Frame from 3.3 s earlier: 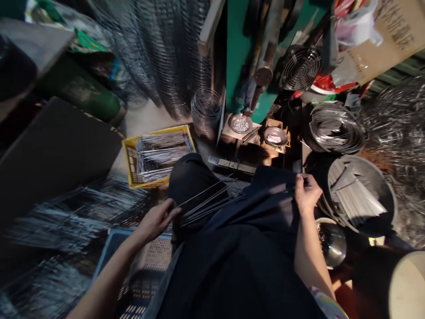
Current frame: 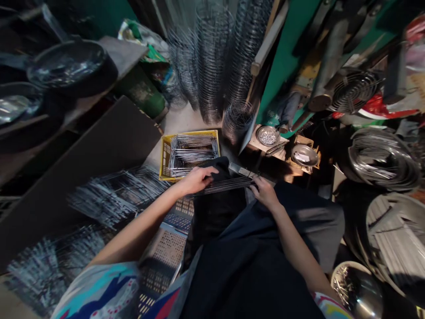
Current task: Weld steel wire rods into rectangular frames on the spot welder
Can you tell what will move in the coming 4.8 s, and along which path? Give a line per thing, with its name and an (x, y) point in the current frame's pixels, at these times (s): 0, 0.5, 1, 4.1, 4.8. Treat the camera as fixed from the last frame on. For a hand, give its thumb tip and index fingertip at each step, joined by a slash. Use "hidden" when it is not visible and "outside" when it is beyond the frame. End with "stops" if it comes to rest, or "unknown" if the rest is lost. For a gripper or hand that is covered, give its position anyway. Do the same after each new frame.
bundle of steel wire frames: (222, 185) (231, 190) (231, 190) (231, 222) (231, 222)
straight steel rod: hidden hidden hidden (398, 232) (361, 213)
left hand: (213, 180)/(220, 175) (214, 183)/(218, 176) (214, 179)/(209, 184) (223, 212)/(214, 189) (225, 215)/(214, 188)
right hand: (251, 186)/(250, 184) (255, 194)/(256, 192) (256, 197)/(256, 194) (397, 244)/(394, 241) (352, 233)/(354, 219)

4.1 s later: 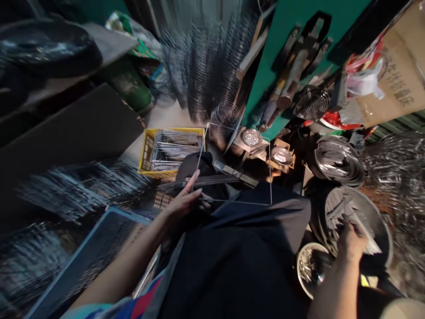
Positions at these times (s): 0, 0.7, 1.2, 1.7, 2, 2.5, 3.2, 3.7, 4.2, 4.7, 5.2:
rectangular wire frame: (236, 166) (232, 168) (249, 183) (259, 182) (259, 205) (260, 204) (255, 187) (256, 181) (255, 176) (255, 172) (256, 169)
straight steel rod: (345, 213) (317, 194) (302, 186) (306, 159) (307, 167) (307, 169) (293, 190) (257, 178) (258, 175) (260, 171) (261, 170)
left hand: (204, 192)/(197, 175) (205, 195)/(197, 175) (220, 205)/(212, 184) (215, 160)/(217, 147) (225, 168)/(230, 164) (219, 213)/(220, 194) (219, 204)/(221, 185) (217, 203)/(214, 181) (217, 201)/(212, 179) (216, 197)/(212, 175) (217, 195)/(214, 173)
right hand: (344, 222)/(343, 220) (310, 209)/(313, 201) (300, 195)/(299, 189) (311, 186)/(309, 180) (317, 180)/(312, 175) (296, 193)/(297, 181) (277, 221)/(278, 207) (249, 221)/(247, 203) (251, 220)/(248, 201) (253, 216)/(250, 199) (254, 213)/(251, 196)

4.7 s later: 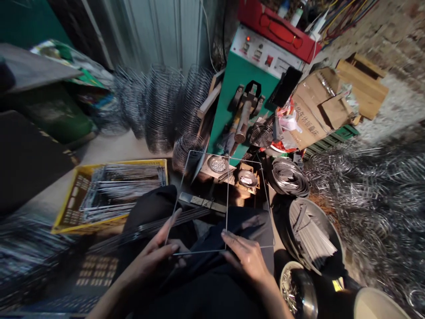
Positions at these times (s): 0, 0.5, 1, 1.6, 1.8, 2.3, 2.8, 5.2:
rectangular wire frame: (222, 202) (223, 199) (225, 183) (228, 141) (228, 137) (228, 137) (229, 142) (221, 175)
straight steel rod: (227, 200) (228, 199) (229, 184) (230, 140) (229, 136) (230, 137) (230, 142) hidden
left hand: (181, 243)/(176, 215) (182, 240)/(178, 212) (188, 217)/(185, 192) (201, 156)/(198, 142) (201, 153)/(198, 140) (201, 151)/(200, 139) (200, 162)/(196, 148) (200, 183)/(199, 188)
right hand: (225, 253)/(220, 234) (226, 250)/(221, 230) (226, 225)/(224, 210) (235, 162)/(236, 157) (235, 159)/(236, 155) (237, 158)/(240, 155) (261, 164)/(257, 169) unknown

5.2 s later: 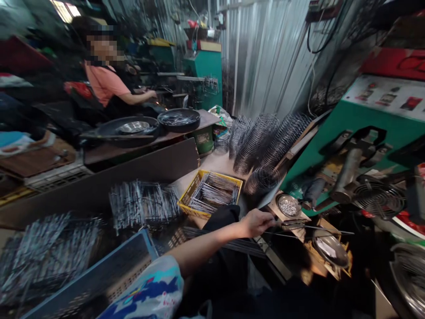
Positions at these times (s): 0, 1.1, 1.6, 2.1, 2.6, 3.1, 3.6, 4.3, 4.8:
rectangular wire frame: (302, 227) (298, 220) (316, 229) (314, 220) (313, 215) (312, 210) (312, 206) (313, 205) (317, 205)
small metal pin: hidden hidden (320, 248) (309, 225) (309, 221) (312, 218) (313, 214) (315, 211) (321, 211)
left hand: (276, 224)/(272, 228) (277, 221)/(276, 228) (283, 232)/(281, 235) (280, 227)/(279, 231) (281, 224)/(281, 227) (285, 221)/(286, 222) (287, 218)/(288, 220) (288, 215)/(288, 218) (297, 214)/(296, 218)

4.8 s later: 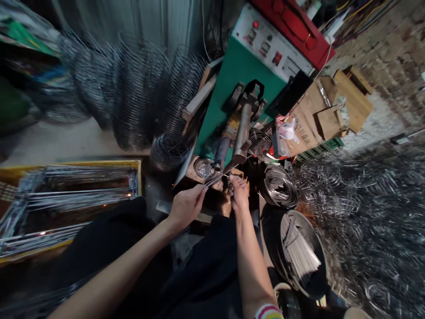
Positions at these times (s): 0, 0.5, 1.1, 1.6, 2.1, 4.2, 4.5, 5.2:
bundle of steel wire frames: (94, 287) (94, 287) (94, 287) (94, 287) (120, 272) (134, 264) stops
rectangular wire frame: (222, 175) (223, 175) (83, 175) (53, 207) (60, 212) hidden hidden hidden
rectangular wire frame: hidden hidden hidden hidden hidden hidden (198, 265) (196, 255)
straight steel rod: hidden hidden hidden hidden hidden hidden (303, 245) (244, 271)
left hand: (206, 190)/(207, 192) (206, 188)/(207, 190) (39, 209)/(53, 202) (12, 216)/(6, 219) (51, 305)/(51, 303) unknown
right hand: (231, 175)/(231, 182) (232, 178)/(230, 182) (251, 240)/(253, 242) (256, 234)/(258, 235) (257, 230)/(258, 231) unknown

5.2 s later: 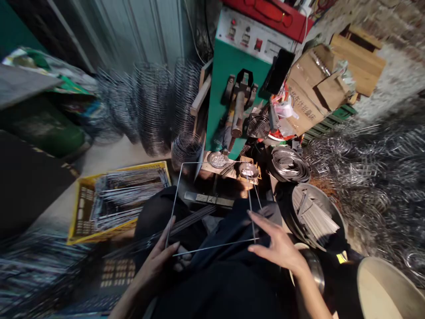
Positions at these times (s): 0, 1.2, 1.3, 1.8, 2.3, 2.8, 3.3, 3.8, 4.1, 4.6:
rectangular wire frame: (216, 204) (228, 226) (230, 229) (224, 201) (230, 195) (233, 207) (230, 204) (225, 202) (225, 198) (225, 196)
straight steel rod: (251, 211) (268, 186) (272, 181) (254, 199) (256, 206) (226, 206) (241, 201) (229, 200) (228, 197) (229, 196)
left hand: (184, 242)/(175, 222) (187, 192)/(187, 189) (189, 207)/(190, 202) (180, 212)/(183, 198) (196, 230)/(192, 202) (196, 244)/(189, 220) (194, 239)/(185, 217) (188, 240)/(180, 219) (189, 238)/(180, 215) (189, 235)/(180, 215)
right hand: (253, 249)/(251, 213) (262, 219)/(264, 202) (266, 210)/(268, 195) (250, 222)/(250, 202) (249, 230)/(253, 211) (222, 247)/(220, 219) (238, 244)/(238, 219) (229, 251)/(224, 222) (230, 247)/(224, 219) (232, 245)/(225, 217)

